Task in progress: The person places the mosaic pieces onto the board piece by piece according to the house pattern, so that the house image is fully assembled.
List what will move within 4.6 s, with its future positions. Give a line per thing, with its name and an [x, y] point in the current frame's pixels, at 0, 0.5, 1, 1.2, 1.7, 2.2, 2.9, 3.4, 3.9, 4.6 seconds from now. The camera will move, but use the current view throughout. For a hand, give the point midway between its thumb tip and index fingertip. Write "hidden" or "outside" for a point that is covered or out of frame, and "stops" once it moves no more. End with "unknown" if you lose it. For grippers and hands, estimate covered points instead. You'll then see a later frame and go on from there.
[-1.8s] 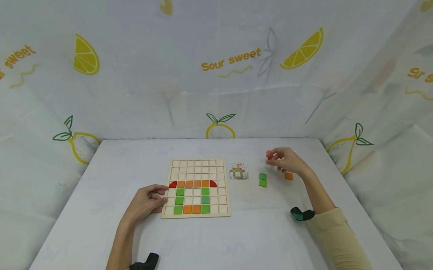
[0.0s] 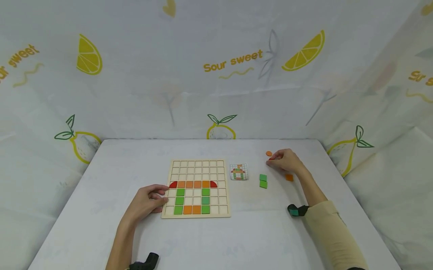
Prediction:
red quarter-circle tile: [272, 158] [263, 156] [242, 156] [231, 157] [202, 165] [186, 174] [185, 175] [186, 174] [182, 176] [181, 177]
right hand: [276, 163] [268, 159] [246, 160] [235, 162] [206, 169] [190, 179] stops

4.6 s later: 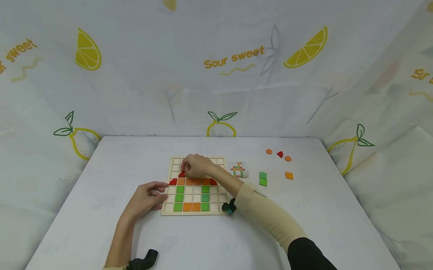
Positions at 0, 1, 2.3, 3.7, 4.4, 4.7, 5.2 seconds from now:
teal-green square tile: [263, 175] [263, 175] [263, 175] [263, 176] [263, 176] [262, 174] [247, 166]
right hand: [188, 174] [215, 160] [270, 176] [270, 178] [271, 179] [269, 177] [254, 169]

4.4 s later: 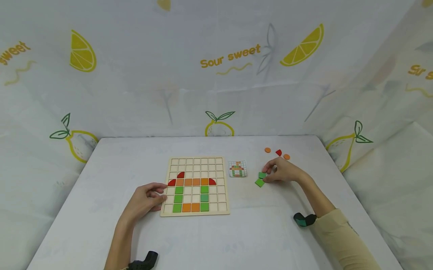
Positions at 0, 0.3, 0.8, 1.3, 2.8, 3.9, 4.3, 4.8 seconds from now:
teal-green square tile: [262, 175] [261, 173] [246, 165] [221, 164] [188, 175] stops
right hand: [269, 178] [268, 176] [253, 169] [228, 167] [194, 176] [205, 168] [221, 162] [246, 164]

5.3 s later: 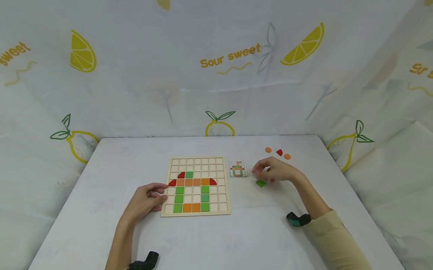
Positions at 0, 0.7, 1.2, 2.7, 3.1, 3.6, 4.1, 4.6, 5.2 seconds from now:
light green square tile: [260, 183] [261, 182] [260, 182] [232, 167] [214, 167] [198, 172] stops
right hand: [261, 177] [267, 185] [268, 185] [239, 171] [221, 170] [206, 175] [204, 177] [204, 176] [216, 165]

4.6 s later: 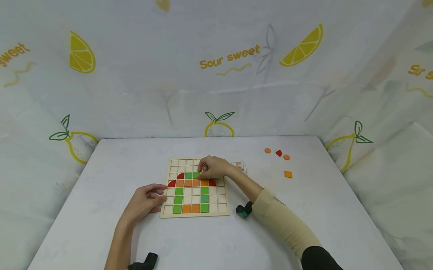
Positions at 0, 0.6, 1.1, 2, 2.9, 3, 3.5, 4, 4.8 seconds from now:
red quarter-circle tile: [279, 153] [279, 153] [279, 153] [279, 153] [279, 153] [278, 153] [276, 148] [257, 147] [223, 161]
right hand: [204, 177] [216, 165] [242, 152] [285, 150] [285, 154] [285, 154] [282, 150] [262, 149] [228, 163]

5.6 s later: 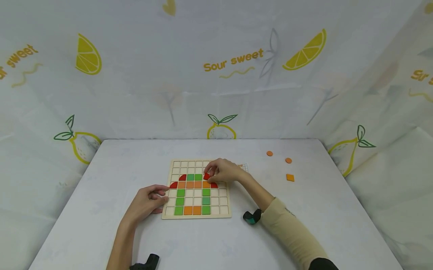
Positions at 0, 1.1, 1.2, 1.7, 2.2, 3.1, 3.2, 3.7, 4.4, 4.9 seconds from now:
right hand: [211, 179] [212, 180] [212, 180] [212, 179] [217, 171] [265, 163] [271, 165] [295, 174] [297, 179] [296, 180]

